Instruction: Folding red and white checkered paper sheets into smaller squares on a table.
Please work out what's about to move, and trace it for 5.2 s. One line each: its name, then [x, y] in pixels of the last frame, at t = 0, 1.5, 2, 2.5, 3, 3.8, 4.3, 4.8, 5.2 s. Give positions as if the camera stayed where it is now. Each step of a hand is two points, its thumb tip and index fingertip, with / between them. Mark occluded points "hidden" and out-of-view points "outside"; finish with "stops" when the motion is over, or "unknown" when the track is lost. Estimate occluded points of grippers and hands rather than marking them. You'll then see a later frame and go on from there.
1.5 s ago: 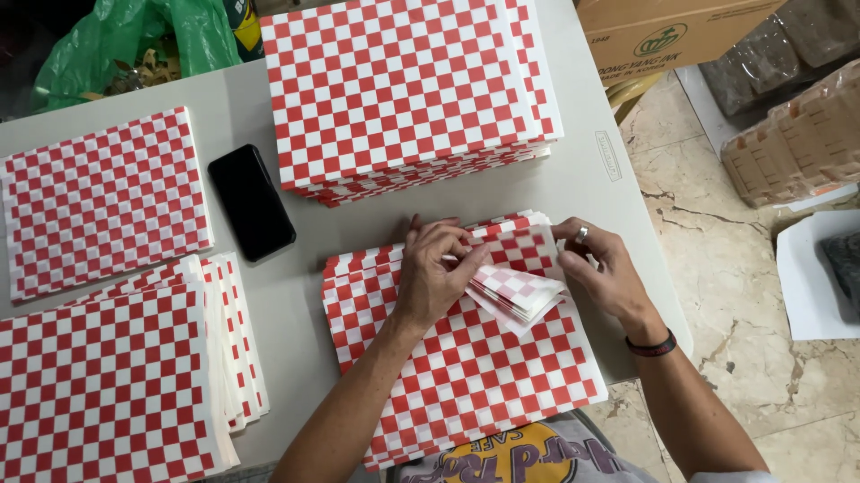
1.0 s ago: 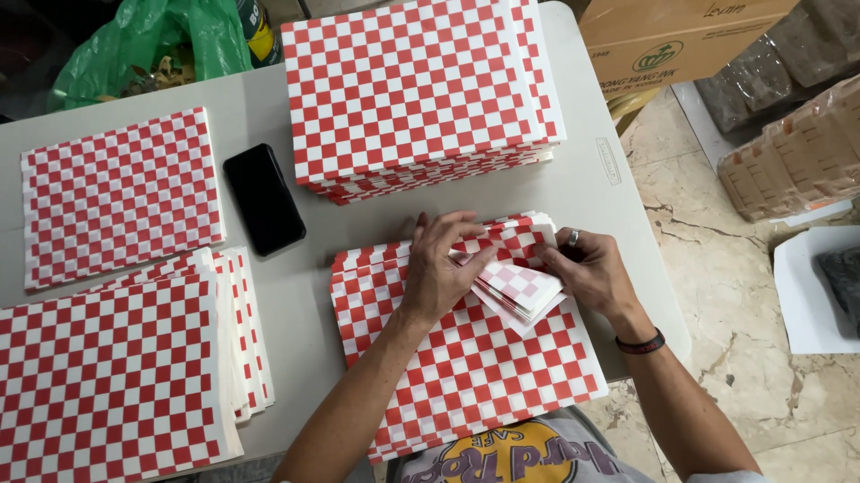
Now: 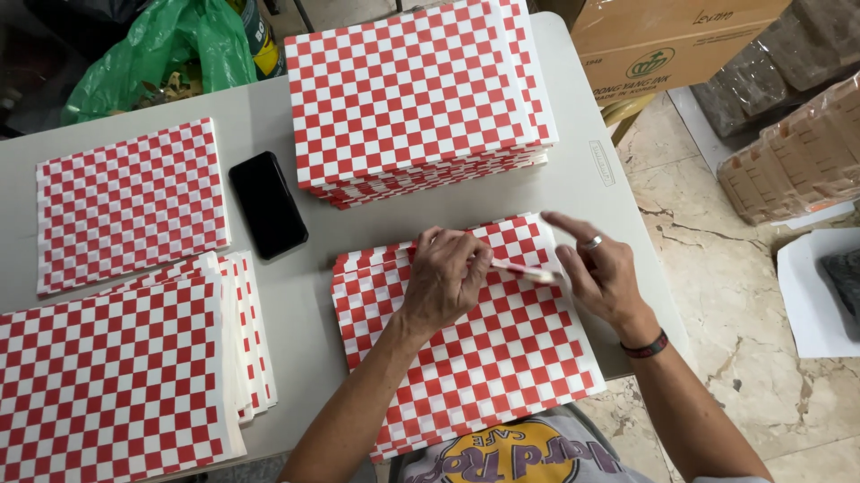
left hand: [488, 255]/[486, 260] [490, 246]/[473, 264] [487, 247]/[476, 263] [490, 250]/[471, 266] [480, 238]/[469, 266] [480, 238]/[468, 267] [490, 244]/[468, 265] [489, 246]/[469, 264] [482, 240]/[466, 241]
right hand: [558, 247]/[546, 212] [569, 271]/[536, 226] [547, 253]/[534, 219] [555, 290]/[526, 234] [568, 260]/[541, 218] [570, 261]/[545, 216] [558, 273]/[532, 227] [553, 291]/[523, 241] [591, 263]/[560, 211]

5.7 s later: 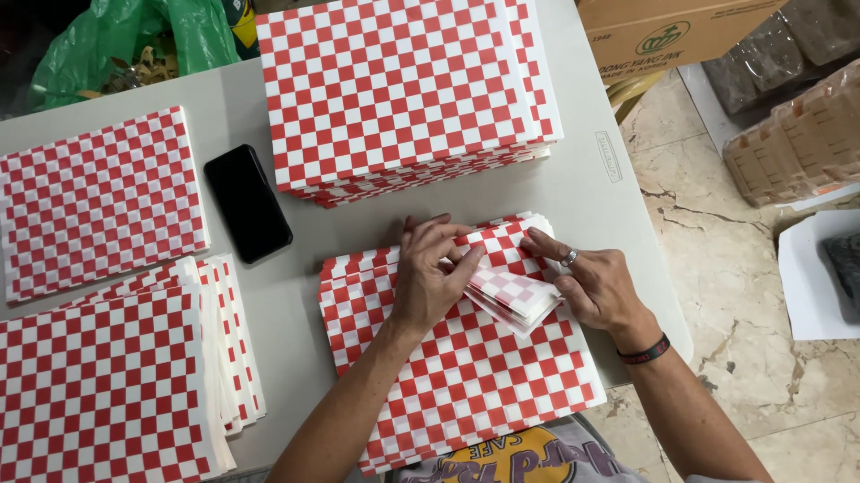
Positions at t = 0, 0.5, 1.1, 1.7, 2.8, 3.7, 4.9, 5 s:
bunch of red and white checkered paper sheets: [461, 352] [464, 358] [464, 352] [465, 352] [465, 352] [466, 355] [473, 325] [478, 337]
left hand: [482, 251]/[459, 272] [484, 252]/[459, 270] [485, 257]/[478, 236] [485, 260]/[479, 256] [491, 263]/[495, 257] [383, 297]/[362, 252] [344, 378]/[333, 344] [342, 385]/[336, 366]
right hand: [560, 280]/[533, 230] [526, 250]/[520, 251] [519, 245]/[525, 252] [526, 253]/[537, 250] [522, 260]/[544, 268] [526, 260]/[542, 267] [613, 313]/[607, 297] [617, 321]/[621, 311]

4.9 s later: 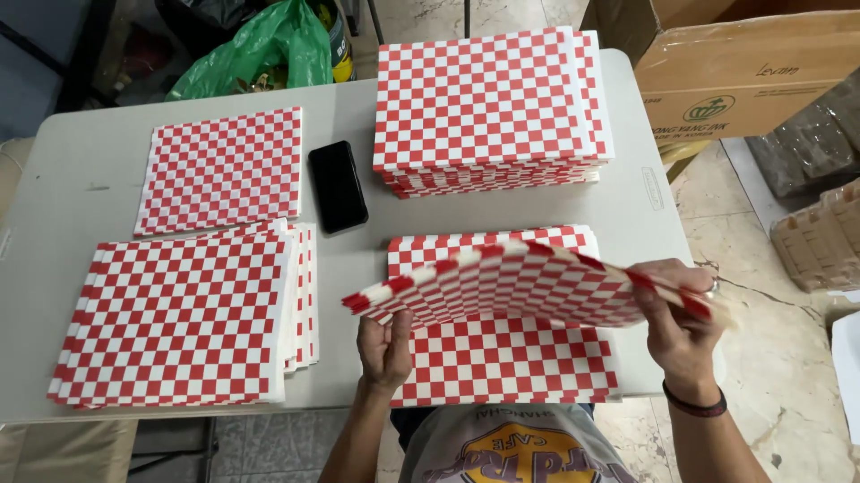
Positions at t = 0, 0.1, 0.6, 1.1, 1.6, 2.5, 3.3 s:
bunch of red and white checkered paper sheets: [521, 284] [526, 293] [508, 294] [503, 304] [496, 305] [520, 300] [139, 145]
left hand: [404, 316]/[400, 287] [402, 320]/[401, 302] [404, 295]/[406, 280] [463, 268]/[470, 224] [516, 240]/[527, 233] [393, 294]/[349, 258] [32, 149]/[15, 154]
right hand: [646, 288]/[642, 276] [649, 294]/[654, 285] [608, 276]/[599, 276] [576, 275]/[570, 276] [582, 286]/[573, 270] [615, 275]/[608, 273] [223, 94]/[232, 95]

